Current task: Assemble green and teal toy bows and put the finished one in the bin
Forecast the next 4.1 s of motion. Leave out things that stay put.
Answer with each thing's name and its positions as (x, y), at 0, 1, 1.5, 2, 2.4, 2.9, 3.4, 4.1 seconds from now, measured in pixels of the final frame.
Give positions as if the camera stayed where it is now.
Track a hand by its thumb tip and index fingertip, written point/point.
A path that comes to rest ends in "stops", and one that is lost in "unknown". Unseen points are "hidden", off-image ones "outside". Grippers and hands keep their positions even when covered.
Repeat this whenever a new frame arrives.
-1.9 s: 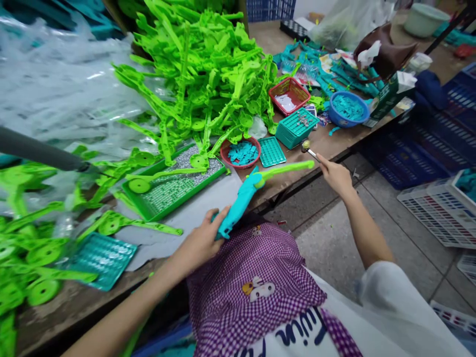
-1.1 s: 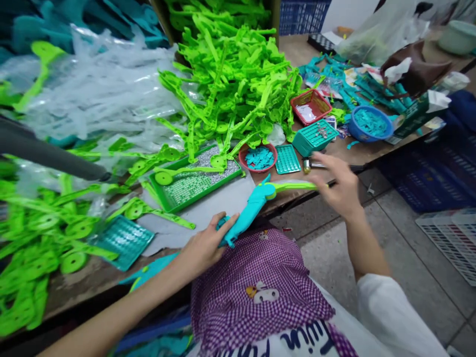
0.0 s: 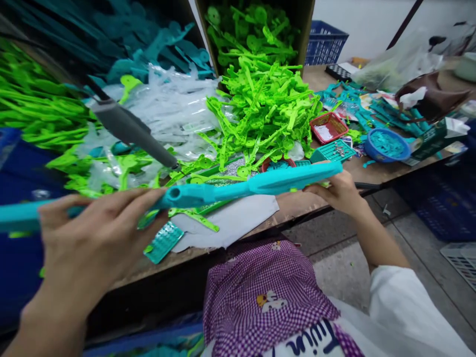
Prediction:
green and teal toy bow: (192, 195) (226, 224) (240, 222) (249, 221) (249, 216) (249, 219) (247, 215) (251, 217)
left hand: (165, 214)/(175, 187) (282, 225)/(292, 216) (264, 263)/(267, 255) (153, 240)/(158, 239) (142, 247)/(143, 246) (143, 258)/(147, 252) (153, 256)/(161, 248) (154, 270)/(143, 261)
right hand: (303, 193)/(297, 182) (317, 171)/(311, 166) (317, 175)/(314, 173) (324, 172)/(317, 178) (323, 173)/(323, 171) (184, 260)/(187, 259) (185, 256)/(192, 263) (325, 176)/(320, 177)

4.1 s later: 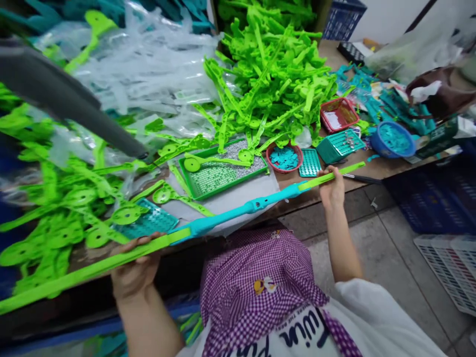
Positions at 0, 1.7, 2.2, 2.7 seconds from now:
green and teal toy bow: (257, 204) (253, 175) (256, 172) (254, 207)
left hand: (146, 257)/(131, 246) (133, 209)/(132, 205) (139, 211)/(143, 206) (136, 256)/(124, 240)
right hand: (337, 167)/(329, 168) (331, 175)/(332, 166) (321, 161)/(316, 155) (331, 180)/(326, 178)

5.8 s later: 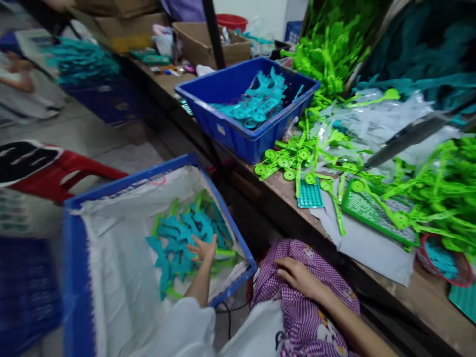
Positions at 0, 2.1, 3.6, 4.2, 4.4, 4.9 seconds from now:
teal bow half shell: hidden (406, 205) (425, 204) (434, 209) (426, 210) (427, 209)
thin wire with small LED lights: hidden (409, 196) hidden (440, 205) (431, 207) (433, 205)
left hand: (220, 233)/(203, 230) (389, 272)/(373, 254) (388, 244)/(378, 230) (385, 244)/(377, 232) stops
right hand: (280, 271)/(273, 264) (437, 276)/(405, 254) outside (440, 230)/(427, 223) (421, 234)/(412, 231) (419, 233)/(416, 227)

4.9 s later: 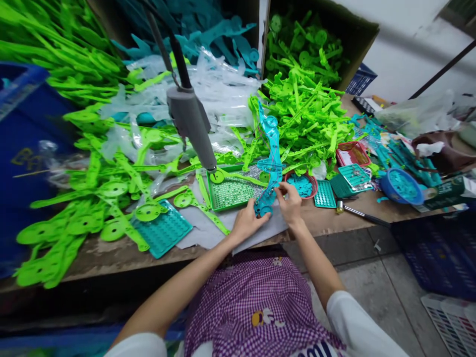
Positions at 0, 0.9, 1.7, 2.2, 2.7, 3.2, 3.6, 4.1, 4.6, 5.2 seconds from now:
teal bow half shell: (273, 166) (272, 167) (273, 169) (274, 174) (291, 225) (276, 214) (270, 215) (278, 215) (270, 215) (283, 213)
thin wire with small LED lights: (274, 161) (273, 162) (273, 162) (276, 169) (277, 222) (251, 225) (254, 224) (354, 200) (316, 207) (284, 222)
left hand: (269, 215)/(261, 209) (269, 215)/(260, 209) (267, 218)/(260, 211) (264, 236)/(255, 227) (243, 221)/(240, 212) (225, 244)/(224, 234) (222, 235)/(223, 231) (222, 238)/(222, 230) (313, 216)/(313, 201) (275, 217)/(277, 214)
right hand: (277, 191)/(276, 186) (280, 194)/(278, 191) (269, 200)/(269, 190) (290, 205)/(287, 191) (300, 228)/(292, 228) (264, 230)/(260, 225) (269, 212)/(267, 215) (352, 201)/(349, 205) (318, 218)/(316, 223) (322, 225)/(319, 222)

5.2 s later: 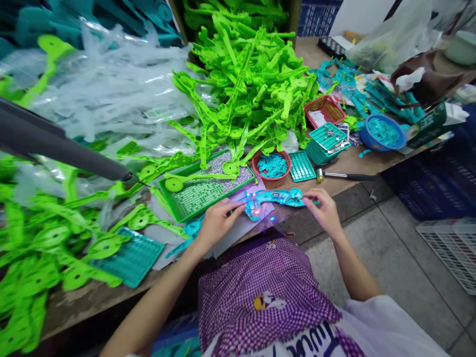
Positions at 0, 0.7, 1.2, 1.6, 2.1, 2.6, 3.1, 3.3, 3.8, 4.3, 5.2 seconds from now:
thin wire with small LED lights: (258, 210) (257, 225) (259, 229) (243, 237) (237, 242) (238, 239) (256, 209) (244, 201) (245, 232) (247, 245) (233, 231)
left hand: (246, 208)/(249, 203) (267, 208)/(269, 200) (259, 203)/(265, 205) (247, 206)/(248, 197) (244, 227)/(246, 220) (238, 238)/(243, 233) (210, 226)/(219, 225) (208, 188)/(215, 188) (230, 240)/(230, 237) (234, 266)/(241, 261) (225, 242)/(216, 240)
right hand: (298, 201)/(296, 198) (267, 199)/(271, 203) (264, 203)/(263, 202) (274, 191)/(275, 191) (228, 247)/(230, 240) (237, 237)/(234, 240) (278, 204)/(278, 204) (270, 201)/(270, 200) (261, 223)/(259, 221) (261, 247)/(252, 243) (229, 212)/(236, 217)

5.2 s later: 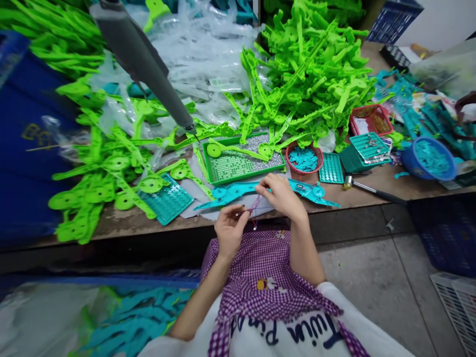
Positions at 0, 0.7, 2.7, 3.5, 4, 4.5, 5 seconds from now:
thin wire with small LED lights: (255, 206) (258, 212) (265, 202) hidden hidden hidden hidden
left hand: (246, 213)/(239, 209) (247, 224)/(247, 227) (255, 201)/(254, 198) (264, 208)/(258, 197) (265, 190)/(260, 192) stops
right hand: (258, 188)/(261, 195) (266, 198)/(267, 203) unknown

